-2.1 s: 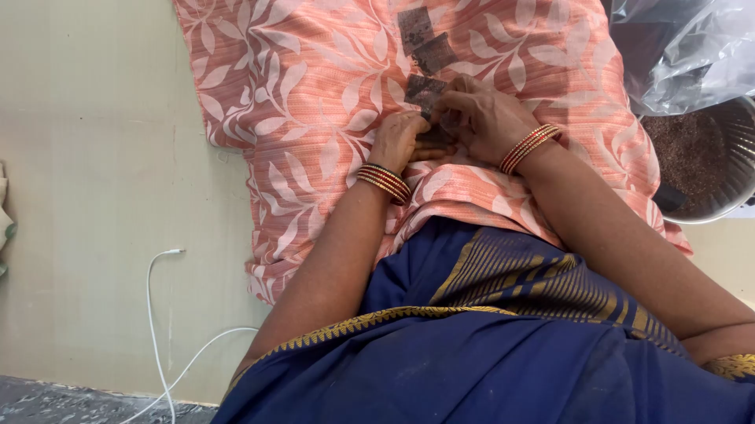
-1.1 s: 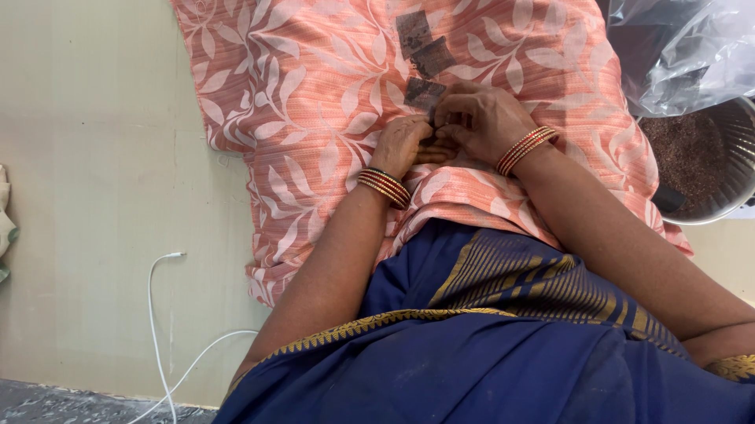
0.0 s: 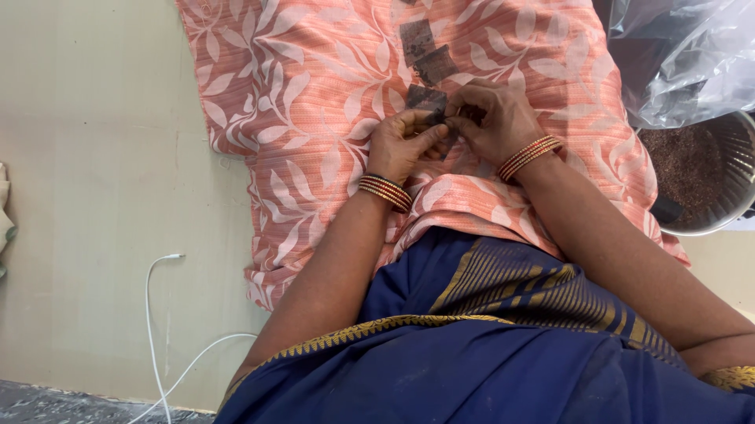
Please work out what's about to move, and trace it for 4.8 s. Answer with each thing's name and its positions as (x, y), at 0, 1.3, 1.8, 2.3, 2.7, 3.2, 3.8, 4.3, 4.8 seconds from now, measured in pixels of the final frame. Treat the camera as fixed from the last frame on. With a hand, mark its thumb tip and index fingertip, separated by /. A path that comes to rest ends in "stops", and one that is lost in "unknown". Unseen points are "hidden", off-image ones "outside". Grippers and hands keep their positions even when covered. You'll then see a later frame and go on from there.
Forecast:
right hand: (453, 123)/(453, 109) (450, 131)/(436, 116) (454, 123)/(453, 111) (453, 120)/(450, 107) (453, 123)/(449, 115) (451, 128)/(452, 97) (451, 125)/(450, 118) (449, 120)/(445, 116) (454, 122)/(439, 116)

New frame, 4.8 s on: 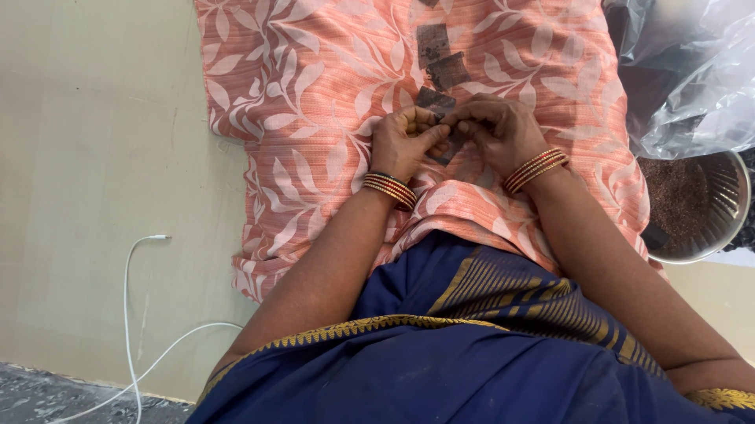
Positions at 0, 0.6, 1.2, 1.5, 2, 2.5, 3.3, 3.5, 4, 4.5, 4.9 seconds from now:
left hand: (445, 128)/(441, 122) (442, 129)/(440, 125) (448, 126)/(442, 127) (442, 122)/(439, 124) (444, 127)/(441, 128) (454, 129)/(456, 121) (445, 117)/(445, 121) (448, 118)/(447, 122) (455, 119)/(454, 126) (460, 121)/(459, 126) (447, 112)/(446, 119)
right hand: (463, 127)/(450, 119) (456, 131)/(458, 84) (454, 134)/(459, 81) (448, 142)/(444, 122) (447, 148)/(451, 133) (456, 139)/(447, 142) (452, 136)/(455, 117) (453, 143)/(451, 119) (460, 131)/(465, 134) (464, 128)/(461, 141) (447, 141)/(451, 124)

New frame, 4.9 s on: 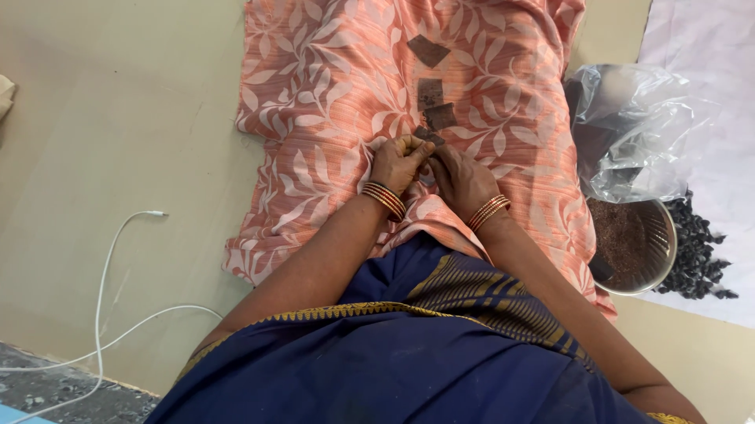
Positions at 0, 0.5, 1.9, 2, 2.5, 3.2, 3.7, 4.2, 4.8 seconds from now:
right hand: (432, 164)/(437, 151) (442, 154)/(441, 166) (433, 162)/(436, 157) (434, 160)/(431, 170) (441, 154)/(439, 171) (428, 163)/(434, 156) (443, 152)/(440, 165) (442, 153)/(434, 167) (439, 161)/(432, 166)

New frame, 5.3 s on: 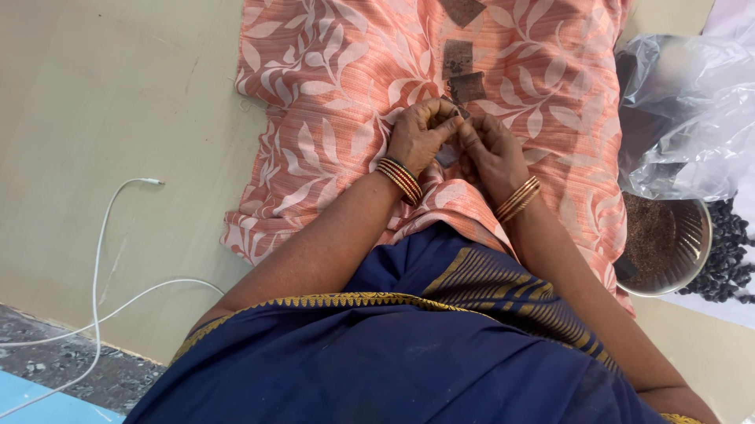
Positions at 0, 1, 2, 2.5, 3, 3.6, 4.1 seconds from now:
small dark plastic wrapper: (460, 117) (461, 129) (697, 164) hidden hidden hidden hidden
small dark plastic wrapper: (447, 154) (447, 154) (447, 154) (447, 154) (443, 149) (461, 128) (457, 119)
left hand: (460, 119)/(460, 119) (461, 121)/(461, 119) (449, 91)/(456, 106) (428, 77)/(454, 93) (415, 75)/(451, 94) (465, 135)/(461, 129) (458, 132)/(448, 132)
right hand: (464, 127)/(459, 136) (459, 140)/(459, 144) (699, 162)/(705, 160) (749, 186)/outside (452, 147)/(457, 120) (473, 122)/(473, 119) (471, 121)/(472, 117)

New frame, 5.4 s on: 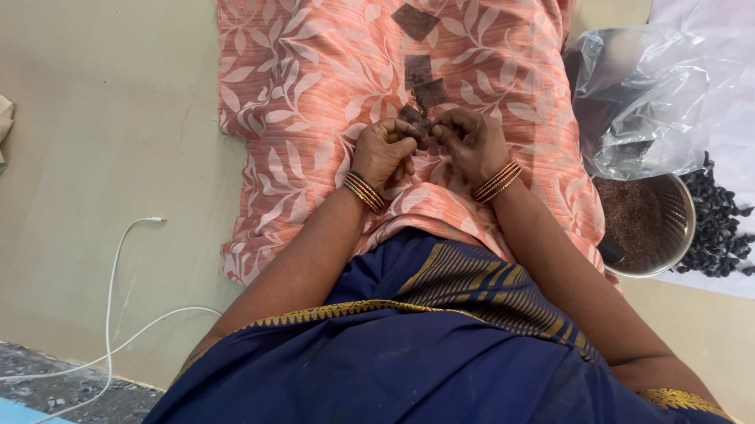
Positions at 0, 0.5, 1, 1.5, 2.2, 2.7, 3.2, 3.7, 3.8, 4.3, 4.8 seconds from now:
small dark plastic wrapper: (423, 132) (424, 138) (427, 139) (431, 137) (429, 134) (425, 154) (424, 159) stops
left hand: (415, 141)/(416, 135) (418, 145)/(418, 137) (415, 145)/(423, 135) (421, 144)/(424, 136) (426, 151)/(428, 146) (425, 144)/(429, 146) (423, 151)/(430, 150) (426, 159)/(435, 151) (426, 162)/(433, 151) (428, 164)/(438, 154) (427, 166)/(438, 157)
right hand: (435, 130)/(437, 124) (436, 132)/(439, 124) (442, 127)/(442, 123) (450, 121)/(451, 120) (447, 131)/(451, 124) (643, 210)/(654, 210) (609, 210)/(628, 212) (652, 175)/(664, 174) (600, 154)/(601, 149) (430, 153)/(439, 148) (439, 159)/(430, 149)

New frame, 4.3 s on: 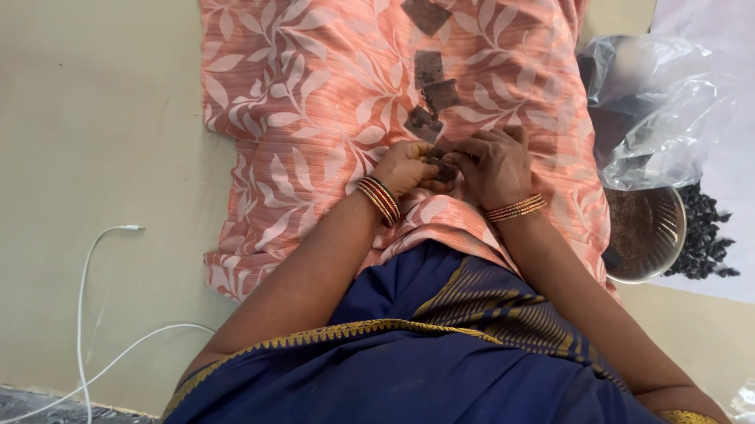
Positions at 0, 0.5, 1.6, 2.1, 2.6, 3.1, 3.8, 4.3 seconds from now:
left hand: (442, 167)/(451, 157) (439, 169)/(450, 159) (437, 165)/(447, 154) (436, 164)/(447, 159) (435, 166)/(445, 157) (434, 166)/(445, 160) (432, 166)/(435, 159) (438, 161)/(432, 143)
right hand: (448, 157)/(457, 153) (458, 165)/(449, 153) (457, 153)/(462, 138) (452, 153)/(458, 146) (452, 147)/(464, 138) (475, 155)/(458, 143) (460, 162)/(458, 148) (459, 163)/(457, 153)

